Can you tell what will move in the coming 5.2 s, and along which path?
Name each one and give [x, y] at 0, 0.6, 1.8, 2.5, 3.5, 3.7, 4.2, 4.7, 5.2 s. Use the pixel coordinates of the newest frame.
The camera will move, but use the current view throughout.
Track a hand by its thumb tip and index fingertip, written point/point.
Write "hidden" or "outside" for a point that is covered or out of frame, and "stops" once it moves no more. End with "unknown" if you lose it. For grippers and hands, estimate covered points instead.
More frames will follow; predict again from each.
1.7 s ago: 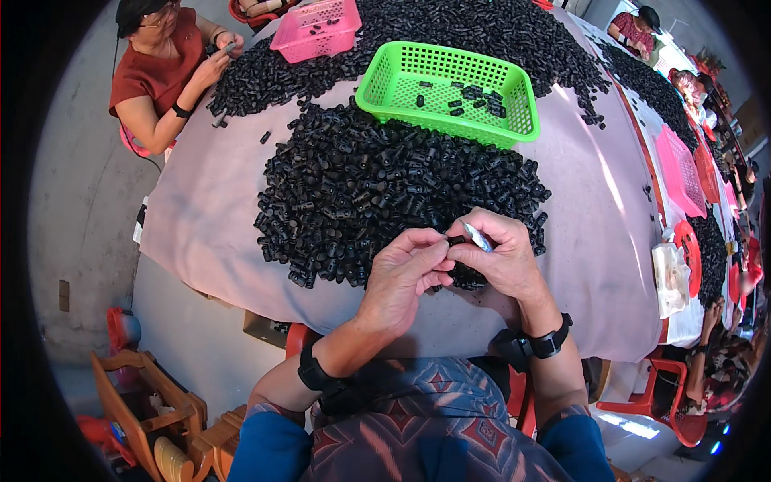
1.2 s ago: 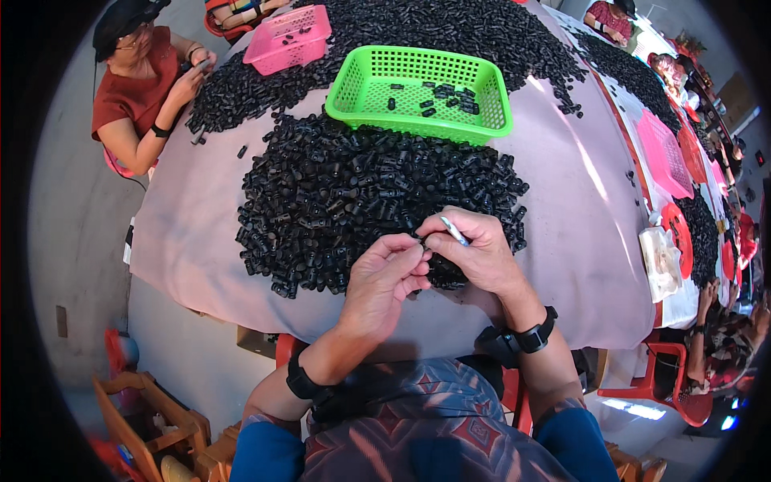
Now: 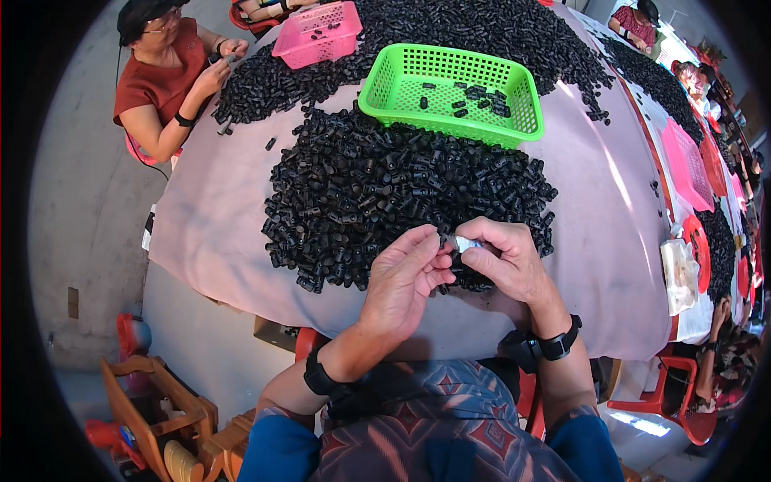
small blue and white trimming knife: [466, 245] [466, 248] [468, 251] [505, 214] [482, 236] [486, 231] [467, 247] [470, 247] [474, 242]
small black plastic part: [442, 241] [441, 242] [443, 244] [449, 244] [455, 253] [458, 252] [443, 238] stops
left hand: [429, 239]/[436, 230] [428, 239]/[435, 230] [431, 241]/[438, 235] [436, 246]/[444, 239] [445, 250]/[459, 247] [446, 248]/[459, 247] [430, 236]/[442, 234] [433, 241]/[445, 238] [431, 240]/[440, 234]
right hand: [462, 254]/[462, 242] [457, 258]/[460, 243] [459, 258]/[461, 248] [492, 228]/[493, 219] [458, 245]/[458, 242] [461, 240]/[461, 238] [460, 255]/[461, 247] [460, 255]/[462, 248] [468, 251]/[469, 246]

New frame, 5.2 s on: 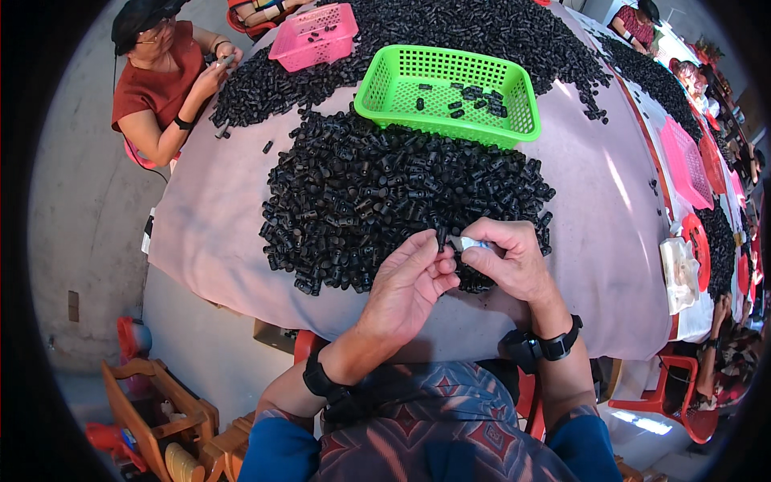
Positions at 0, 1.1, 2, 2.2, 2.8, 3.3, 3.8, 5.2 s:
small blue and white trimming knife: [471, 243] [485, 229] [478, 237] [480, 240] [485, 234] [503, 220] [505, 162] [475, 244]
small black plastic part: [441, 241] [442, 241] [454, 257] [456, 252] [456, 249] hidden hidden hidden
left hand: [428, 242]/[436, 236] [431, 245]/[444, 238] [445, 252]/[455, 249] [444, 252]/[453, 251] [444, 249]/[455, 249] [450, 254]/[466, 261] [469, 273]/[476, 279] [440, 250]/[451, 255]
right hand: [465, 252]/[466, 248] [476, 236]/[481, 234] [456, 246]/[458, 243] [456, 250]/[457, 243] [459, 244]/[458, 240] [469, 234]/[481, 232] [487, 170]/[494, 163] [452, 262]/[456, 242]

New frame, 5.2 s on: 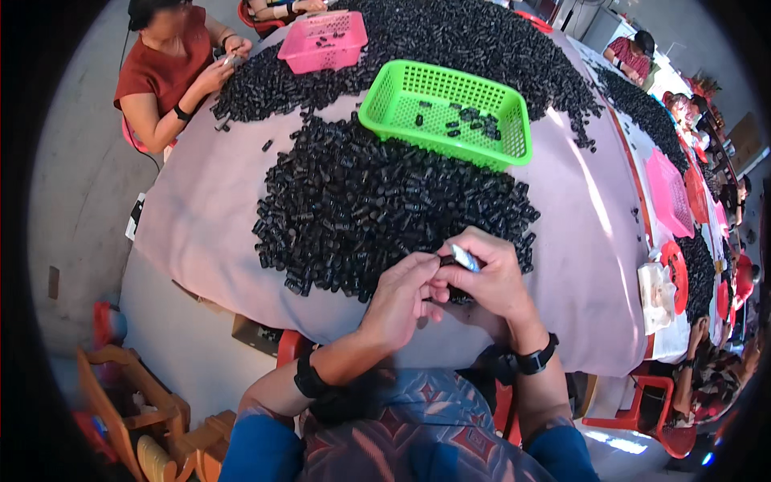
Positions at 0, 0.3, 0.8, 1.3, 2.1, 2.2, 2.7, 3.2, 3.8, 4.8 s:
small blue and white trimming knife: [464, 258] [469, 257] [474, 254] [473, 251] [468, 253] [464, 257] [464, 259] [465, 259] [528, 130] [490, 235]
left hand: [430, 261]/[441, 266] [433, 261]/[443, 263] [433, 260]/[442, 265] [434, 262]/[443, 269] [432, 264]/[446, 265] [428, 259]/[445, 263] [426, 256]/[439, 273] [425, 256]/[437, 275] [443, 272]/[451, 287] [445, 271]/[450, 263]
right hand: [441, 273]/[446, 254] [443, 271]/[444, 256] [446, 267]/[443, 253] [450, 263]/[447, 257] [444, 260]/[450, 257] [441, 265]/[446, 257] [440, 268]/[443, 262] [441, 266]/[442, 261] [507, 129]/[518, 133] [468, 248]/[470, 245]

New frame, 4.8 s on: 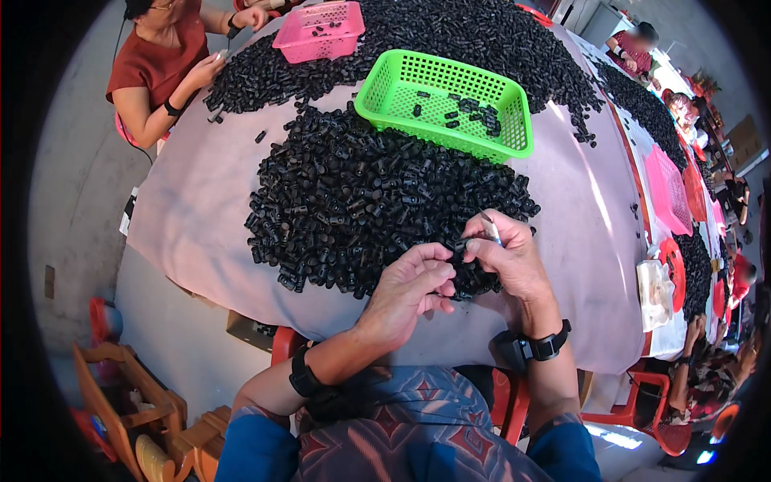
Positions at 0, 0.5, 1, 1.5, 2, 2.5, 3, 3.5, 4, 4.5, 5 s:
small blue and white trimming knife: [492, 230] [483, 248] [465, 257] [468, 249] [461, 252] [461, 251] [461, 255] [466, 253] [452, 257] [449, 262] [465, 244]
small black plastic part: [461, 247] [447, 257] [445, 264] hidden hidden hidden hidden hidden [425, 245] [429, 247] [436, 258]
left hand: [445, 266]/[450, 258] [431, 255]/[441, 247] [435, 262]/[451, 267] [426, 253]/[441, 261] [425, 256]/[439, 259] [426, 258]/[436, 263] [428, 256]/[439, 258] [433, 258]/[445, 259] [413, 240]/[429, 249] [417, 241]/[429, 250] [424, 250]/[439, 259]
right hand: [469, 243]/[471, 240] [454, 259]/[454, 251] [441, 275]/[436, 259] [444, 257]/[439, 258] [437, 259]/[431, 253] [440, 257]/[434, 256] [439, 260]/[434, 252] [443, 255]/[439, 255] [443, 265]/[441, 256] [439, 270]/[439, 265] [453, 251]/[452, 248]

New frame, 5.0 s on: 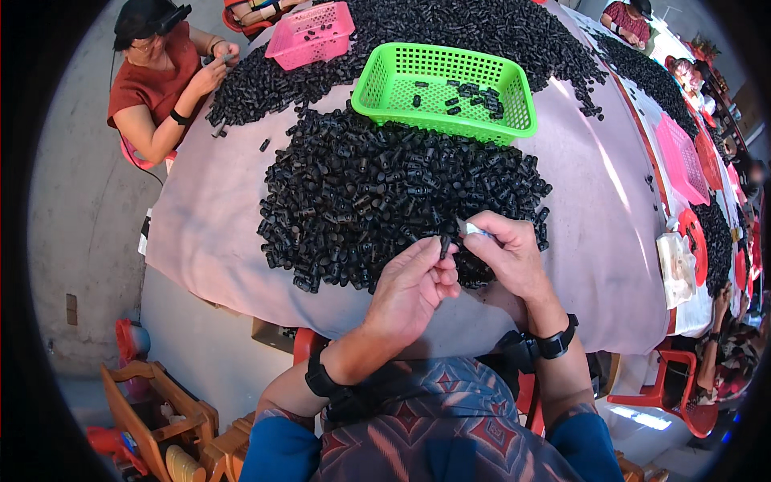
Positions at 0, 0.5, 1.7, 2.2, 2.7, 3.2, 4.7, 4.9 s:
small blue and white trimming knife: [475, 230] [462, 252] [464, 252] [472, 240] [461, 251] [479, 236] [476, 203] [485, 203]
left hand: [432, 240]/[448, 248] [421, 234]/[435, 241] [427, 239]/[436, 238] [427, 237]/[439, 236] [423, 237]/[430, 234] [430, 241]/[439, 240] [461, 261]/[465, 264] [457, 258]/[462, 261]
right hand: [462, 239]/[462, 236] [451, 261]/[449, 255] [451, 261]/[451, 258] [461, 248]/[463, 245] [448, 259]/[450, 258] [458, 248]/[462, 238] [481, 214]/[482, 204] [482, 221]/[484, 209]

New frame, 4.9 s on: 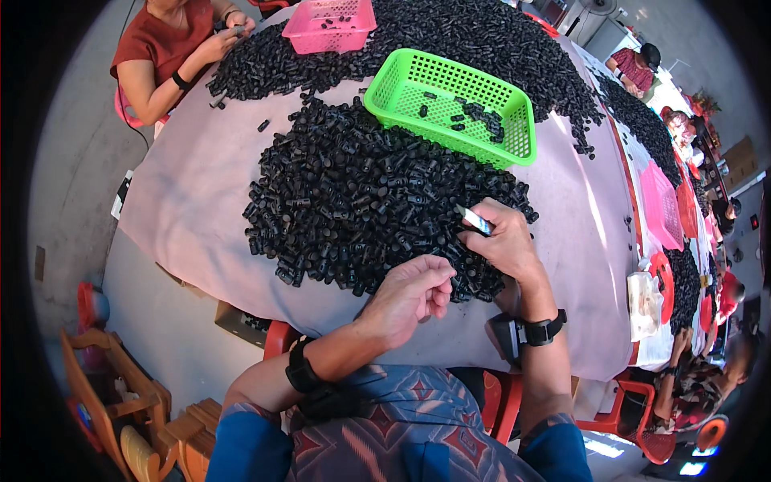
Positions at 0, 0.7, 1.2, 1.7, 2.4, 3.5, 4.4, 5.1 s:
small blue and white trimming knife: [476, 221] [473, 258] [465, 255] [474, 254] [481, 246] [442, 249] stops
left hand: [446, 270]/[450, 273] [439, 255]/[447, 263] [433, 252]/[437, 255] [430, 251]/[438, 253] [441, 254]/[451, 255] [399, 240]/[410, 245] stops
right hand: [471, 237]/[474, 226] [451, 271]/[454, 253] [441, 264]/[445, 252] [448, 259]/[447, 251] [455, 250]/[455, 250] [431, 267]/[440, 259] [427, 270]/[437, 261] [436, 264]/[440, 262]

